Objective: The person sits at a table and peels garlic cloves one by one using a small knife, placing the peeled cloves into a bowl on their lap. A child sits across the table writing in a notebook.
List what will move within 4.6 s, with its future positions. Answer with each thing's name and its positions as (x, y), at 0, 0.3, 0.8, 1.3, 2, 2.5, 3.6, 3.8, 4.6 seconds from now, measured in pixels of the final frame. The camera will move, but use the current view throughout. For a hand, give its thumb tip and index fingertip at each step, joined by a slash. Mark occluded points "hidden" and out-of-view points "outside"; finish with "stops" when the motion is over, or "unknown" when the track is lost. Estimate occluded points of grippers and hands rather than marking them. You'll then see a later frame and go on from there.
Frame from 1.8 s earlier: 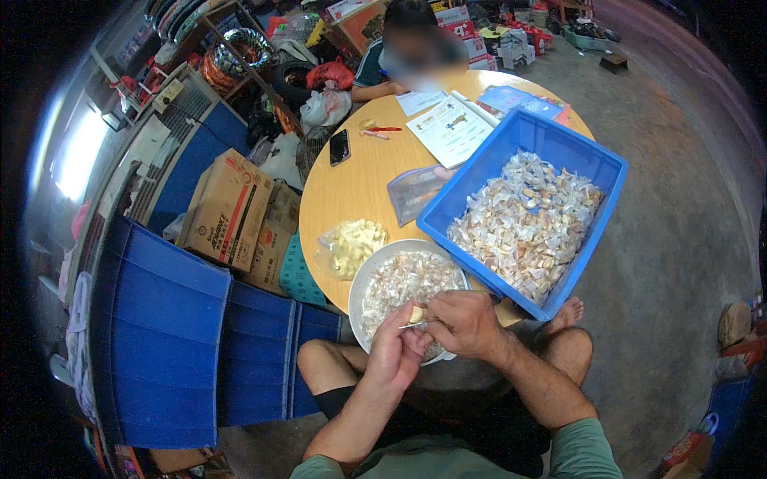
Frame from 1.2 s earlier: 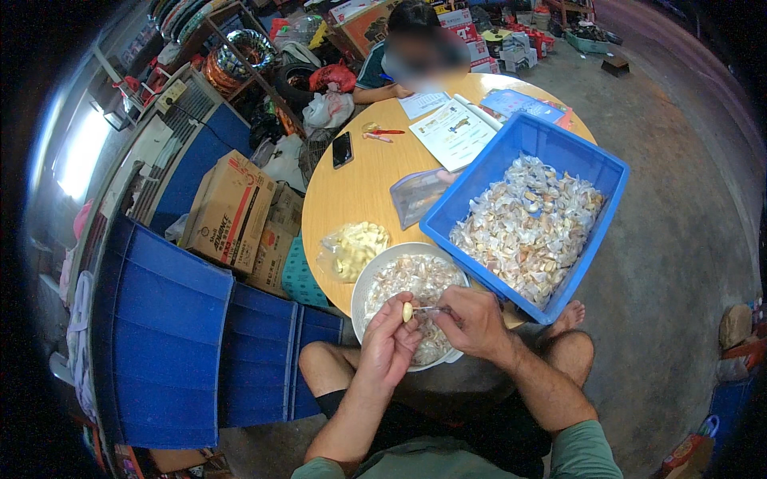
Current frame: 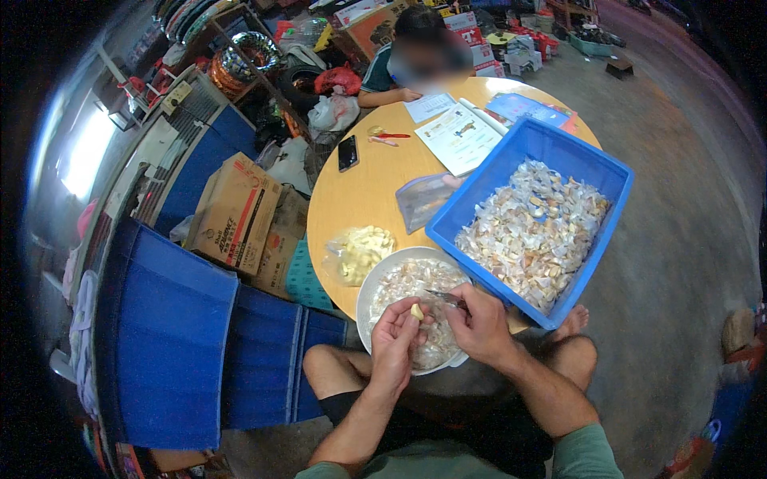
small knife: (448, 298) (447, 298) (446, 299) (440, 290) (433, 288) (419, 303) hidden hidden (426, 292)
garlic clove: (416, 311) (353, 276) hidden hidden hidden hidden hidden hidden hidden
left hand: (414, 313)/(415, 298) (355, 286)/(349, 272) (340, 252)/(337, 245) (418, 290)/(418, 278) (408, 299)/(408, 295) (449, 226)/(452, 222) (531, 209)/(530, 205) (526, 201)/(531, 199) (337, 296)/(347, 305)
right hand: (449, 308)/(454, 299) (450, 309)/(454, 299) (447, 309)/(452, 301) (449, 300)/(445, 290) (444, 304)/(442, 292) (434, 323)/(433, 303) (412, 326)/(413, 317) (419, 332)/(418, 315) (437, 312)/(437, 304)

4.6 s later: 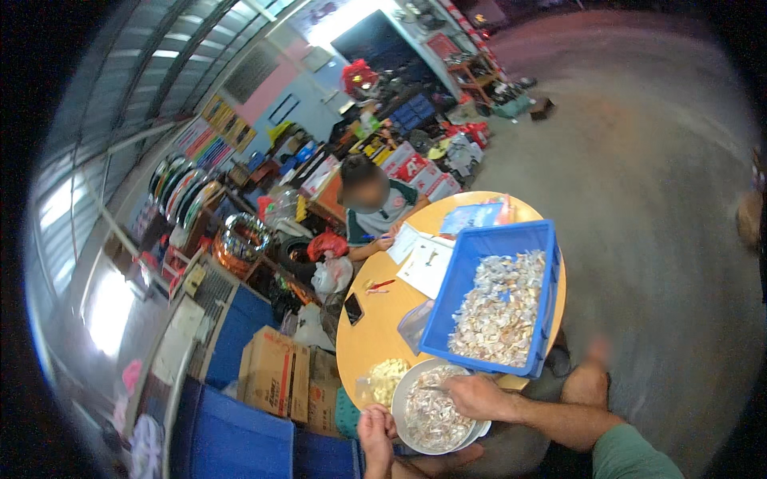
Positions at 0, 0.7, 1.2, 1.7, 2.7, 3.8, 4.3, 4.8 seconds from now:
small knife: (440, 388) (455, 407) (447, 402) (461, 405) (448, 409) (420, 370) stops
left hand: (373, 408)/(383, 413) (448, 417)/(465, 420) (442, 416)/(457, 420) (452, 423)/(459, 421) (442, 423)/(445, 421) (413, 400)/(415, 393) (407, 372)/(416, 364) (410, 374)/(421, 365)
right hand: (454, 399)/(452, 393) (458, 420)/(455, 412) (448, 416)/(448, 412) (461, 419)/(462, 413) (445, 421)/(451, 415) (424, 384)/(421, 379) (431, 378)/(414, 365) (441, 381)/(419, 365)

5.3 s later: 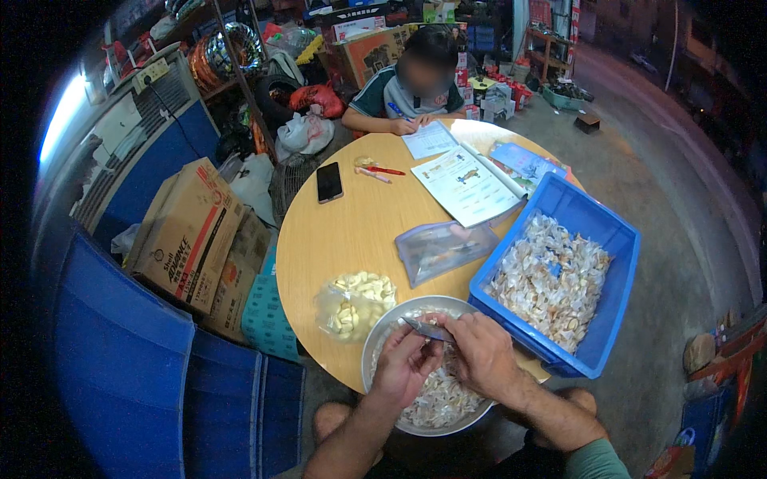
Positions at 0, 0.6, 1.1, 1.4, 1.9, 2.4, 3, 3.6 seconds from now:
small knife: (431, 331) (435, 337) (438, 328) (458, 331) (449, 314) (448, 316) (441, 317) (437, 325)
left hand: (420, 328)/(436, 316) (432, 335)/(449, 325) (439, 338)/(450, 319) (426, 337)/(443, 317) (439, 345)/(444, 325) (436, 336)/(433, 328) (419, 331)/(427, 323) (434, 339)/(433, 331)
right hand: (457, 347)/(444, 319) (458, 348)/(449, 326) (452, 349)/(450, 327) (455, 343)/(450, 323) (452, 334)/(453, 333) (453, 334)/(459, 334) (451, 334)/(458, 324) (447, 337)/(457, 331)

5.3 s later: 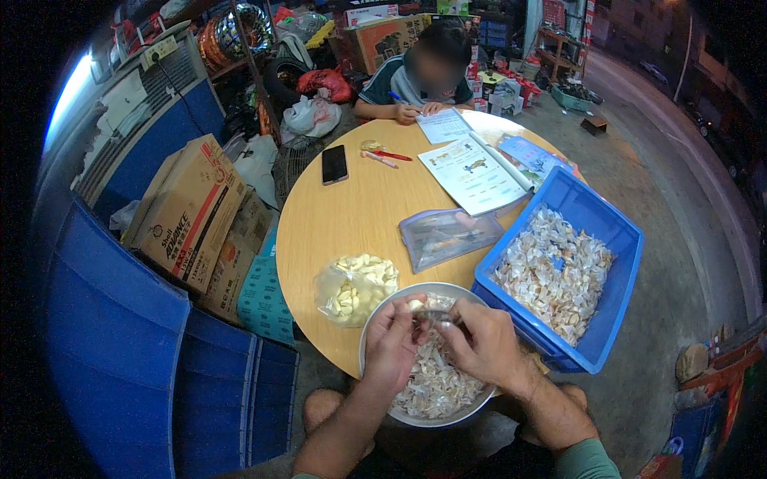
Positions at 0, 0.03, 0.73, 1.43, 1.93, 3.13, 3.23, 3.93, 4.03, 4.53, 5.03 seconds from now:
small knife: (437, 315) (438, 310) (447, 309) (441, 312) (446, 306) (441, 315) (437, 318) (409, 312) (413, 306) (409, 303) (403, 303)
garlic clove: (416, 305) (417, 305) (435, 316) (431, 317) (420, 309) (431, 325) hidden hidden hidden hidden hidden
left hand: (401, 303)/(420, 296) (402, 303)/(421, 298) (428, 317)/(437, 318) (430, 318)/(437, 313) (410, 305)/(425, 296) (424, 317)/(435, 309) (423, 320)/(435, 310) (379, 307)/(394, 298) (383, 308)/(398, 299) (394, 312)/(400, 295) (410, 314)/(405, 304)
right hand: (442, 332)/(458, 326) (444, 329)/(460, 323) (444, 320)/(461, 317) (445, 324)/(463, 325) (452, 318)/(460, 314) (443, 326)/(459, 322) (441, 328)/(454, 322) (424, 326)/(434, 314) stops

